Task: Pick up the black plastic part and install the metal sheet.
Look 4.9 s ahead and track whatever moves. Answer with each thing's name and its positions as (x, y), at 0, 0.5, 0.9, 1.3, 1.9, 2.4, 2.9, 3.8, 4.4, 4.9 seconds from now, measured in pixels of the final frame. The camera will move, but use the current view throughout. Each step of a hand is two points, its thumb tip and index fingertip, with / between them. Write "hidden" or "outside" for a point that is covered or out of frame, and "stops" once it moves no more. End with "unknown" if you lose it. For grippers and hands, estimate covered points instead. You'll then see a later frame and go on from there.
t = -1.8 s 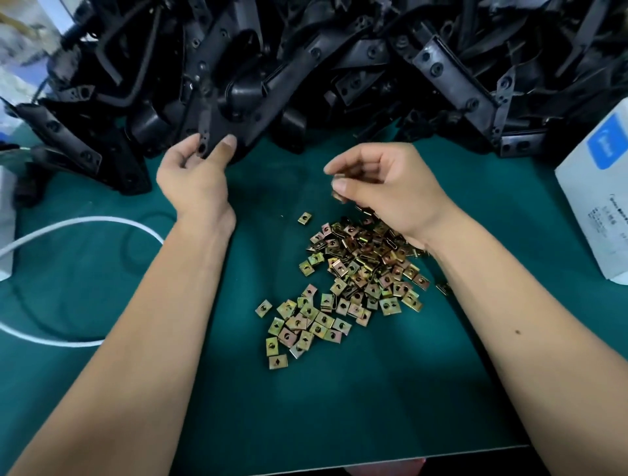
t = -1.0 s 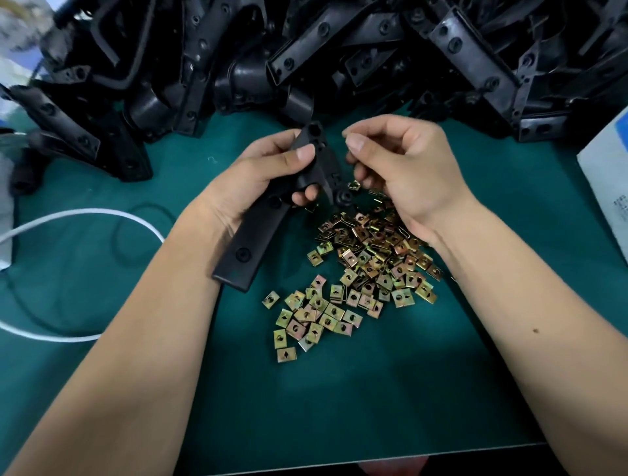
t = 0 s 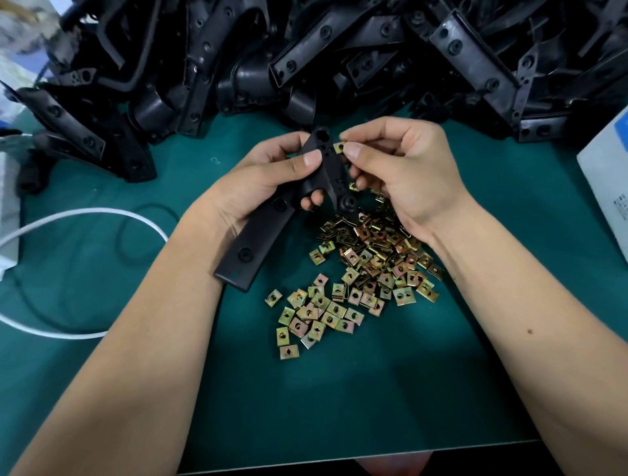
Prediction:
black plastic bracket: (285, 200) (293, 202) (285, 184) (281, 183) (274, 183) (284, 189) (288, 192) (286, 187) (302, 174) outside
brass metal clip: (339, 148) (340, 153) (314, 122) (300, 118) (293, 114) (310, 125) (315, 129) (312, 124) (328, 106) hidden
brass metal clip: (314, 206) (314, 206) (314, 206) (314, 206) (331, 177) (347, 149) (340, 155) (334, 153) (351, 138) hidden
left hand: (320, 160)/(330, 152) (331, 163)/(332, 162) (312, 137)/(311, 141) (313, 154)/(307, 142) (304, 143)/(304, 139) (327, 165)/(315, 150) (330, 166)/(319, 151) (324, 161)/(314, 139) (322, 116)/(328, 99) outside
right hand: (348, 156)/(343, 145) (345, 152)/(352, 137) (376, 137)/(368, 146) (346, 185)/(352, 184) (321, 194)/(326, 186) (351, 150)/(350, 144) (343, 153)/(342, 150) (350, 146)/(341, 150) (336, 144)/(352, 148) outside

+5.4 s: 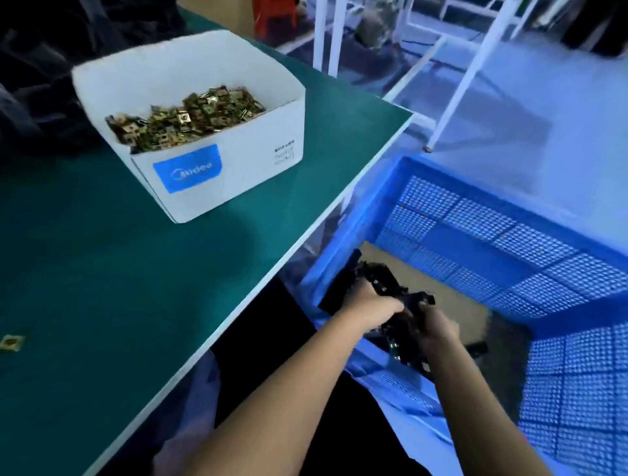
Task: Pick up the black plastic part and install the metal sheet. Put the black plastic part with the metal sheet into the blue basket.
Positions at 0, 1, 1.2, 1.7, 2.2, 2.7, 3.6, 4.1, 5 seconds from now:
left hand: (405, 306)/(382, 298) (127, 98)/(139, 86) outside outside outside outside outside outside outside
right hand: (415, 304)/(419, 307) (155, 106)/(150, 118) outside outside outside outside outside outside outside

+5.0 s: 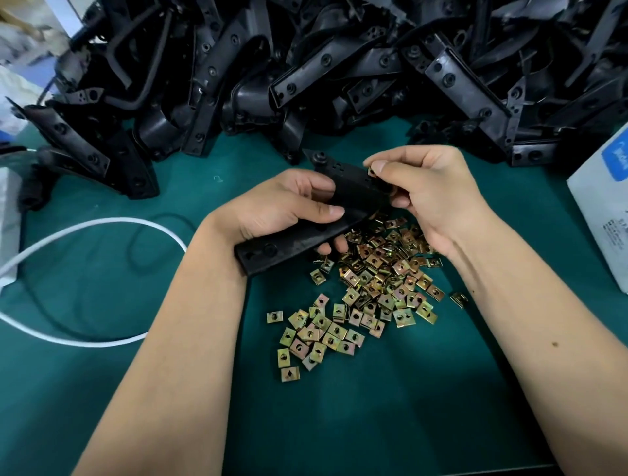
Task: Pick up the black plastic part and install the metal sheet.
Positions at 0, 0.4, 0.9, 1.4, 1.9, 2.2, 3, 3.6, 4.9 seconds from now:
black plastic bracket: (319, 221) (321, 219) (317, 219) (267, 168) (311, 207) (324, 222) (334, 230) (337, 227) outside
brass metal clip: (372, 171) (366, 167) (366, 170) (255, 111) (343, 153) (370, 181) (376, 185) (381, 189) hidden
brass metal clip: (275, 317) (275, 317) (275, 317) (272, 317) (332, 217) (366, 161) (353, 172) (347, 178) hidden
left hand: (340, 217)/(359, 213) (341, 212)/(359, 206) (337, 208)/(356, 201) (240, 119)/(291, 132) (313, 161)/(323, 174) (337, 185)/(348, 188) (355, 197)/(357, 196) (352, 192)/(348, 195) outside
right hand: (375, 168)/(367, 167) (356, 190)/(359, 162) (352, 187)/(353, 165) (263, 326)/(267, 306) (381, 136)/(366, 130) (370, 158)/(374, 148) (354, 167)/(353, 166) (358, 161)/(348, 178) outside

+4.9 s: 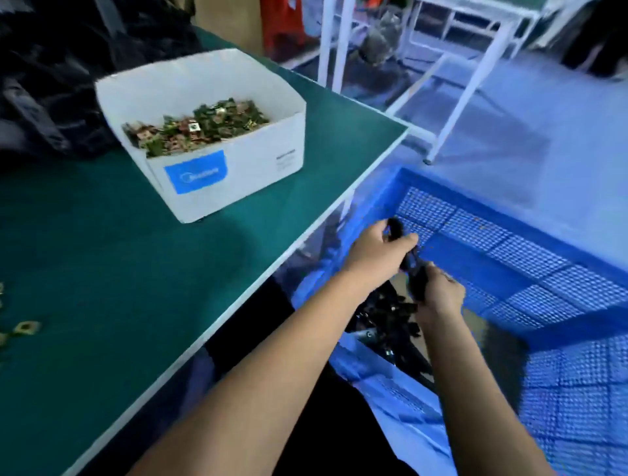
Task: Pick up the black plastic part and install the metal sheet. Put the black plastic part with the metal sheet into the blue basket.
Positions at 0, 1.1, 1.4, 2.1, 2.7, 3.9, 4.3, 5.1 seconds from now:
left hand: (420, 237)/(406, 236) (200, 123)/(215, 127) outside outside outside outside outside outside
right hand: (422, 264)/(421, 268) (237, 122)/(228, 127) outside outside outside outside outside outside

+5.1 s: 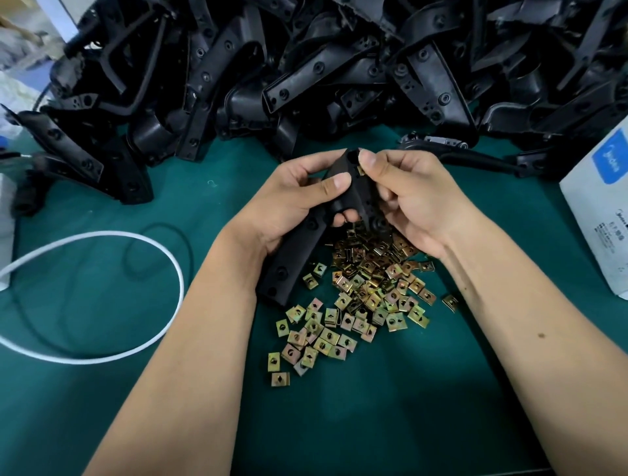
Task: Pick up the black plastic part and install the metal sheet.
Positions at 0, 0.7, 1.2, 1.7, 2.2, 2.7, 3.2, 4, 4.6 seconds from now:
black plastic bracket: (316, 218) (269, 200) (261, 199) (296, 213) (297, 211) (302, 208) (307, 210) (332, 213) outside
brass metal clip: (360, 170) (305, 152) (268, 140) (324, 152) (324, 153) (320, 143) (325, 149) (343, 149) outside
brass metal clip: hidden hidden (305, 224) (351, 174) (349, 178) (345, 168) (348, 174) hidden hidden
left hand: (349, 182)/(359, 161) (280, 153)/(285, 157) (292, 171)/(280, 159) (343, 199)/(333, 172) (343, 194)/(332, 172) (319, 156)/(324, 147) (322, 162)/(324, 143) (339, 150)/(346, 145) outside
right hand: (361, 156)/(380, 187) (309, 210)/(322, 208) (309, 218)/(311, 218) (351, 169)/(351, 165) (351, 172)/(351, 173) (338, 183)/(345, 167) (332, 178)/(342, 179) (346, 172)/(362, 184) outside

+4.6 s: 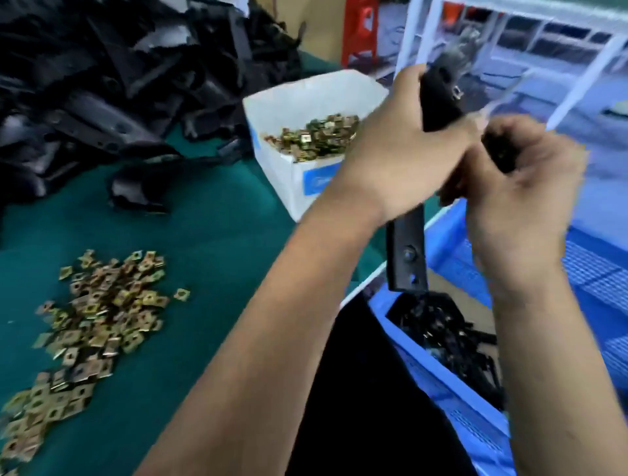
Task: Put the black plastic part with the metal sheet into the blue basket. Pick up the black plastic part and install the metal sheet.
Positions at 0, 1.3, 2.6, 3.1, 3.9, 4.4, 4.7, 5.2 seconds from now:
left hand: (473, 115)/(445, 90) (527, 205)/(543, 203) outside outside outside outside outside outside
right hand: (459, 124)/(454, 149) (514, 209)/(499, 218) outside outside (43, 324)/(41, 320) (68, 245)/(62, 243) (60, 273)/(59, 271) (22, 340)/(16, 329)

